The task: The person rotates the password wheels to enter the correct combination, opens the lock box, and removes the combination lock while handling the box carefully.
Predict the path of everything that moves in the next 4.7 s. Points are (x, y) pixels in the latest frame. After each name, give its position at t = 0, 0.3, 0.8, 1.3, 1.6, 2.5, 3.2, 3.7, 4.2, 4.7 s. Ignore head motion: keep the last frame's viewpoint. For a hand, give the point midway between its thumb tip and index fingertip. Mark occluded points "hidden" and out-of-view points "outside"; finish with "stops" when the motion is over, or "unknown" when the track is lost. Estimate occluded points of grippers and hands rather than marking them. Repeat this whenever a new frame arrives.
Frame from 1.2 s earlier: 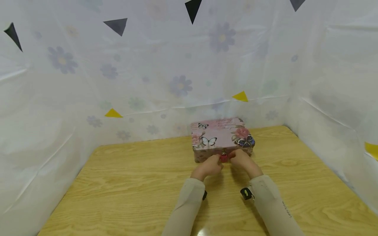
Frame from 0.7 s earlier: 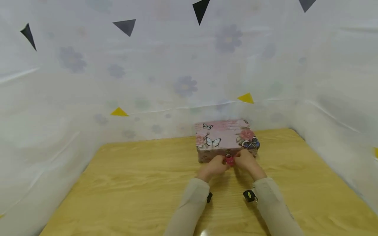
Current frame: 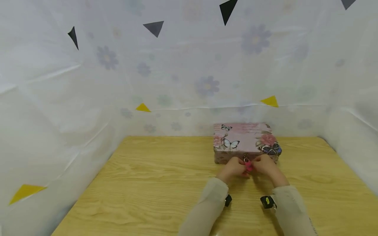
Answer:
right hand: (255, 166) (256, 166) (251, 165) (247, 166) stops

